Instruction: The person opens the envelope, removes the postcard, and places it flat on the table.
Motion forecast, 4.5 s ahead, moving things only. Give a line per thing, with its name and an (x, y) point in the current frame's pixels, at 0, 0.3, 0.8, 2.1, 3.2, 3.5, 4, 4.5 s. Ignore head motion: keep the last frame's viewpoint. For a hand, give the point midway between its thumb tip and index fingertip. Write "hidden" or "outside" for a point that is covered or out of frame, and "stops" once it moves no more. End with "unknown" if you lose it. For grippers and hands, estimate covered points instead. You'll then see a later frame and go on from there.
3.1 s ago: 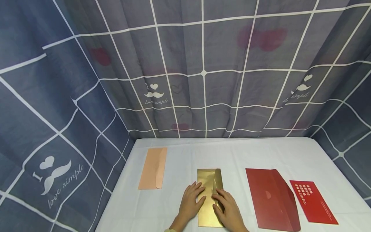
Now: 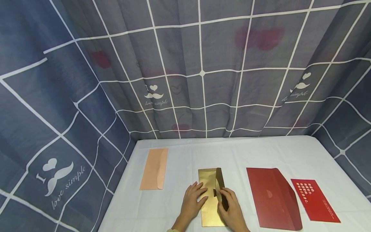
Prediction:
right hand: (218, 199) (219, 199) (220, 199) (231, 196) (229, 198) (227, 199) (222, 198) (217, 197)

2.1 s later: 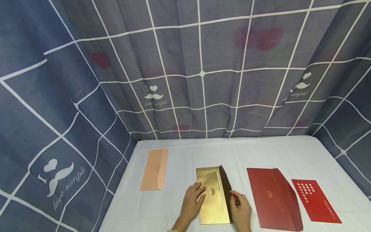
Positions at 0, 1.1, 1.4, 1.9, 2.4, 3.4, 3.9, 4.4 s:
right hand: (232, 197) (230, 199) (228, 199) (222, 198) (217, 197) (218, 193) stops

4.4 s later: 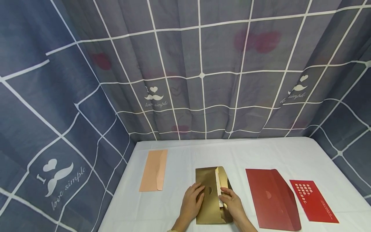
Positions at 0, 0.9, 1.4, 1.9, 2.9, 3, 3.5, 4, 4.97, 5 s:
right hand: (220, 194) (222, 195) (223, 195) (227, 196) (226, 197) (226, 197) (229, 196) (232, 195) stops

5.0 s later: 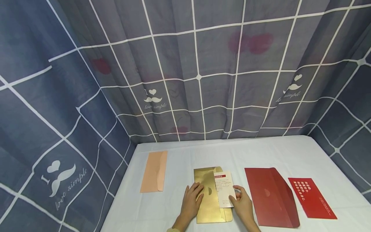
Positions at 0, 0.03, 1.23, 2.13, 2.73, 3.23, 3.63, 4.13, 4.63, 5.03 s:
white postcard with red header: (225, 189) (225, 190) (232, 189) (237, 189) (237, 190) (238, 190) (240, 191) stops
left hand: (202, 192) (202, 192) (198, 191) (196, 190) (202, 191) (207, 192) (207, 191) (210, 192) (201, 185) (174, 179)
right hand: (232, 194) (232, 194) (241, 194) (249, 195) (249, 194) (251, 193) (254, 194) (253, 194) (233, 184) (212, 183)

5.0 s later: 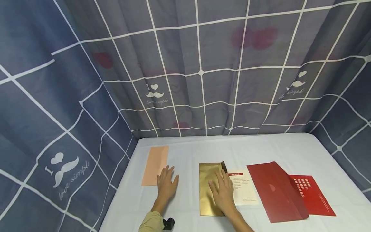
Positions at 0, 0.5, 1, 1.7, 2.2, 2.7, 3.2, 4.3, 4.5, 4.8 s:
peach envelope: (155, 166) (155, 166) (165, 173) (177, 182) stops
left hand: (174, 174) (166, 179) (177, 190) (186, 199) (178, 191) (177, 193) stops
right hand: (212, 179) (192, 185) (187, 195) (182, 197) (180, 196) (179, 195) (177, 195) stops

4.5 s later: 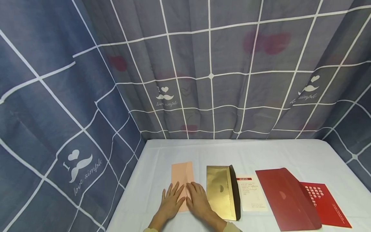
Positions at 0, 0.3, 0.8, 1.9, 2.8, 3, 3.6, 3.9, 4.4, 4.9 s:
right hand: (186, 193) (186, 194) (186, 192) (186, 191) (197, 191) (196, 193) (188, 193) (189, 192) (186, 192) (188, 188)

